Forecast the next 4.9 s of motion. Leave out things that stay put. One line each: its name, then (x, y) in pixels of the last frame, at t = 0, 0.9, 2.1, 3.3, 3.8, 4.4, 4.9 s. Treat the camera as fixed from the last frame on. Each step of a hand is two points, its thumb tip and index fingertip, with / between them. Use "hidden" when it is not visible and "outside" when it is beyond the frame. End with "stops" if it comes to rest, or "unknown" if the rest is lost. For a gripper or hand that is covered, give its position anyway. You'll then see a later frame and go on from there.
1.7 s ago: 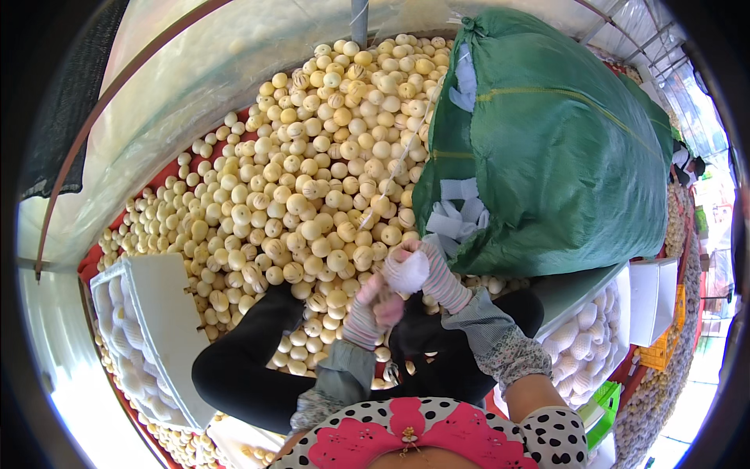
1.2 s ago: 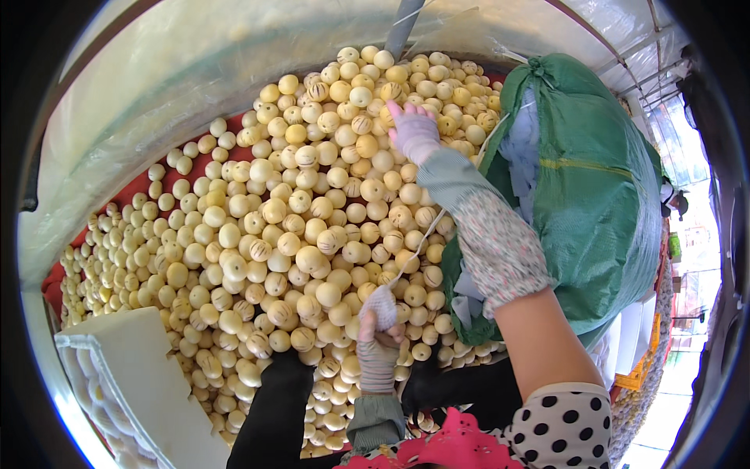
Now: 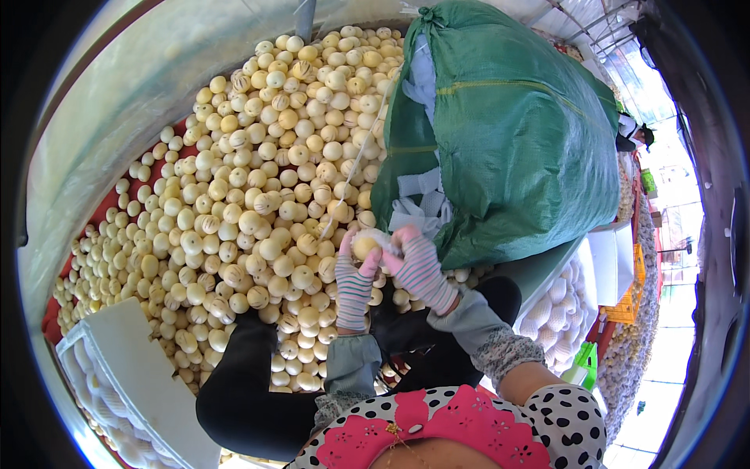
white foam net sleeve: (380, 244) (382, 278) (332, 277) (399, 325) (381, 316) (370, 321) (366, 326)
pale yellow pepino melon: (367, 247) (382, 279) (332, 277) (397, 323) (380, 315) (363, 318) (359, 321)
white foam net sleeve: hidden (399, 251) (310, 249) (387, 283) (375, 285) (365, 291) (363, 297)
pale yellow pepino melon: hidden hidden (284, 138) (387, 284) (375, 285) (365, 291) (363, 297)
left hand: (366, 249)/(360, 231) (369, 260)/(372, 241) (316, 265)/(316, 248) (381, 294)/(369, 268) (362, 289)/(379, 276) (352, 294)/(361, 281) (352, 299)/(360, 285)
right hand: (382, 251)/(388, 238) (402, 246)/(391, 231) (287, 144)/(289, 127) (395, 298)/(406, 289) (296, 175)/(306, 163) (279, 190)/(293, 182) (285, 153)/(279, 141)

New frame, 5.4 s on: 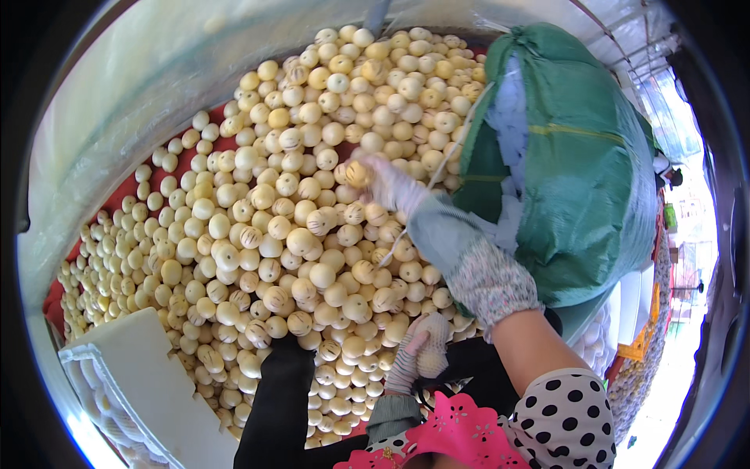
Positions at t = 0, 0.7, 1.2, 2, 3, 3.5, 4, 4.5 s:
white foam net sleeve: (431, 361) (442, 342) (409, 318) (476, 360) (517, 401) (487, 426) (534, 401) (530, 414)
pale yellow pepino melon: (431, 361) (442, 342) (412, 318) (476, 360) (517, 401) (487, 426) (534, 401) (530, 414)
white foam net sleeve: (434, 329) (450, 313) (413, 293) (488, 328) (509, 390) (473, 371) (551, 372) (544, 387)
pale yellow pepino melon: (434, 329) (450, 313) (413, 293) (488, 328) (509, 390) (473, 371) (551, 372) (544, 387)
yellow striped pepino melon: (355, 174) (526, 316) (645, 300) hidden hidden hidden hidden hidden
left hand: (424, 333)/(429, 316) (422, 312)/(440, 303) (396, 296)/(410, 275) (481, 334)/(488, 322) (534, 366)/(526, 344) (501, 358)/(495, 342) (468, 330)/(457, 318) (429, 318)/(417, 305)
right hand: (359, 156)/(347, 168) (532, 299)/(511, 295) (631, 314)/(621, 312) (492, 361)/(479, 352) (536, 387)/(514, 382) (516, 402)/(492, 401) (556, 380)/(543, 368) (548, 393)/(545, 378)

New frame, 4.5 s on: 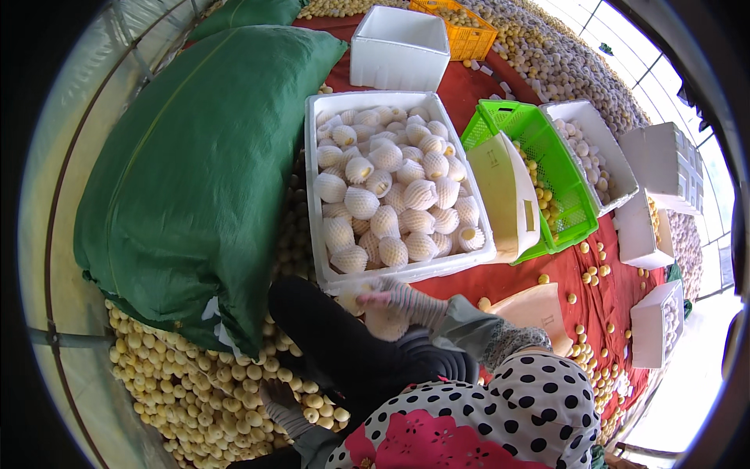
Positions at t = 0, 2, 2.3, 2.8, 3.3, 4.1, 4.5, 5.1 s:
left hand: (258, 386)/(264, 375) (275, 374)/(281, 365) (291, 370)/(294, 364) (307, 370)/(304, 374) (305, 365)/(299, 361) (309, 362)/(303, 356) (319, 368)/(311, 361) (309, 363)/(310, 355)
right hand: (359, 300)/(353, 284) (388, 188)/(390, 155) (380, 209)/(385, 180) (379, 213)/(384, 183) (381, 214)/(385, 183) (377, 214)/(382, 185) (378, 215)/(381, 185) (380, 208)/(383, 179)

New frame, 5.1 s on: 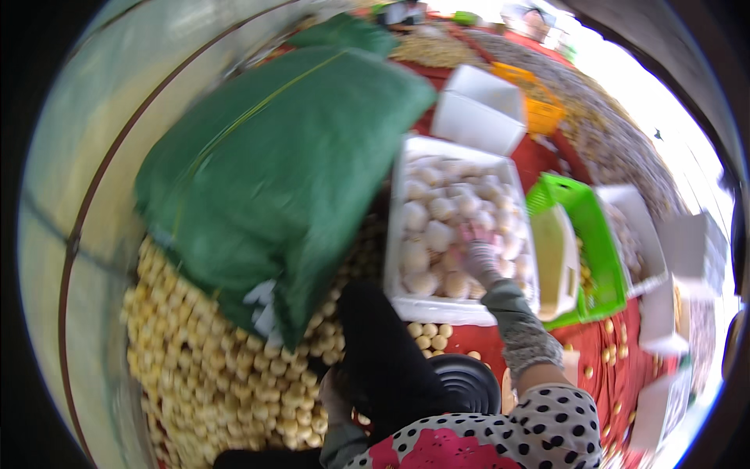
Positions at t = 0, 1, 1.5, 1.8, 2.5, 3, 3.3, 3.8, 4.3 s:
white foam net sleeve: hidden (265, 284) (311, 391) (328, 397) (270, 371) (289, 369) (293, 373) (296, 366) (297, 374)
left hand: (344, 375)/(345, 369) (323, 387)/(328, 382) (298, 398)/(287, 387) (315, 406)/(313, 391) (262, 380)/(270, 366) (282, 379)/(289, 370) (287, 381)/(293, 372) (290, 377)/(296, 368) (291, 383)/(298, 375)
right hand: (455, 252)/(464, 228) (270, 288)/(270, 282) (314, 388)/(296, 379) (329, 392)/(318, 386) (247, 356)/(250, 348) (200, 301)/(201, 292) (241, 338)/(235, 327) (302, 257)/(291, 236) (254, 326)/(249, 319)

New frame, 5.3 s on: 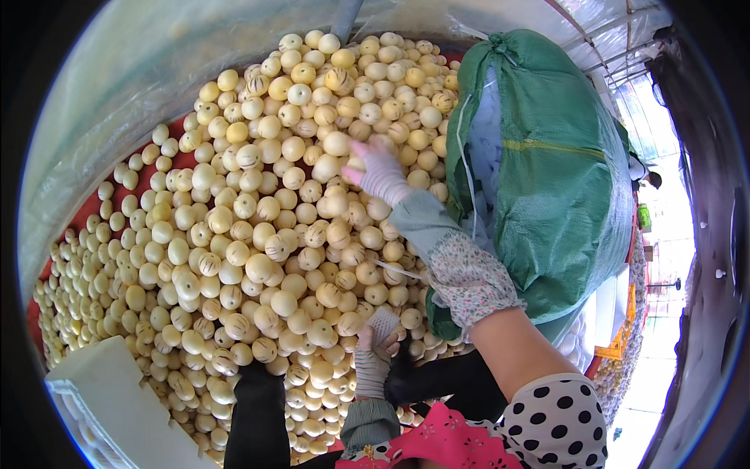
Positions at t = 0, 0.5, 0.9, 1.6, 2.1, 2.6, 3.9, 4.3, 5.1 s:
white foam net sleeve: (382, 325) (379, 327) (363, 309) (461, 373) (426, 369) (400, 380) (348, 360) (383, 360) (464, 430)
pale yellow pepino melon: hidden hidden (380, 217) (444, 382) (426, 369) (400, 380) (348, 360) (383, 360) (464, 430)
white foam net sleeve: hidden hidden hidden hidden hidden (464, 299) (332, 331) (338, 316) (479, 397)
pale yellow pepino melon: hidden hidden hidden hidden hidden hidden hidden (370, 311) (475, 401)
left hand: (363, 329)/(375, 323) (365, 329)/(374, 322) (365, 317)/(357, 304) (448, 400)/(461, 361) (427, 378)/(406, 344) (399, 371)/(390, 340) (328, 347)/(337, 332) (384, 343)/(346, 315) (480, 409)/(470, 379)
right hand: (338, 177)/(343, 148) (380, 149)/(376, 138) (377, 224)/(373, 201) (468, 365)/(450, 359) (456, 308)/(458, 298) (469, 311)/(469, 285) (332, 125)/(339, 103) (375, 292)/(363, 301) (481, 399)/(491, 392)

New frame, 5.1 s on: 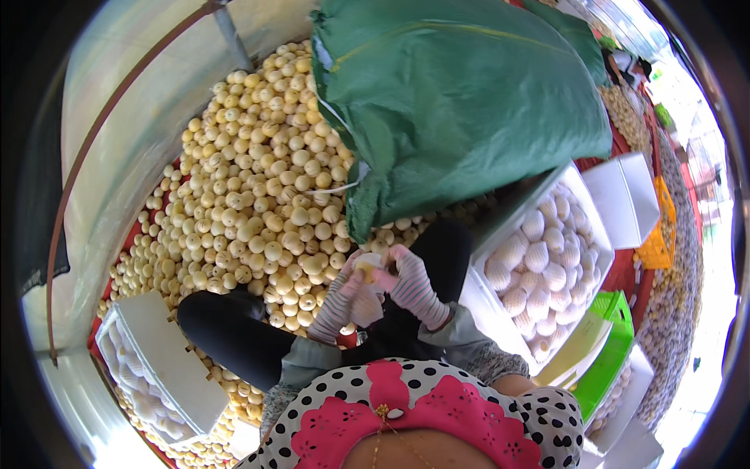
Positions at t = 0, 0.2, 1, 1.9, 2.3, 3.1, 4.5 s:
white foam net sleeve: (366, 307) (364, 316) (381, 307) (344, 281) (367, 279) (178, 374) hidden
pale yellow pepino melon: (366, 307) (364, 316) (381, 307) (344, 281) (367, 279) (178, 374) hidden
white foam net sleeve: (370, 267) (383, 281) (512, 265) hidden hidden hidden hidden
pale yellow pepino melon: (367, 272) (379, 278) (512, 265) hidden hidden hidden hidden
left hand: (361, 274)/(366, 254) (365, 277)/(383, 272) (380, 271)/(403, 276) (330, 258)/(352, 263) (346, 265)/(363, 262) (158, 386)/(166, 381) (227, 341)/(231, 335)
right hand: (375, 271)/(385, 263) (394, 274)/(400, 270) (509, 274)/(522, 254) (583, 276)/(607, 273) (560, 252)/(578, 245) (367, 259)/(361, 251) (372, 295)/(387, 278)

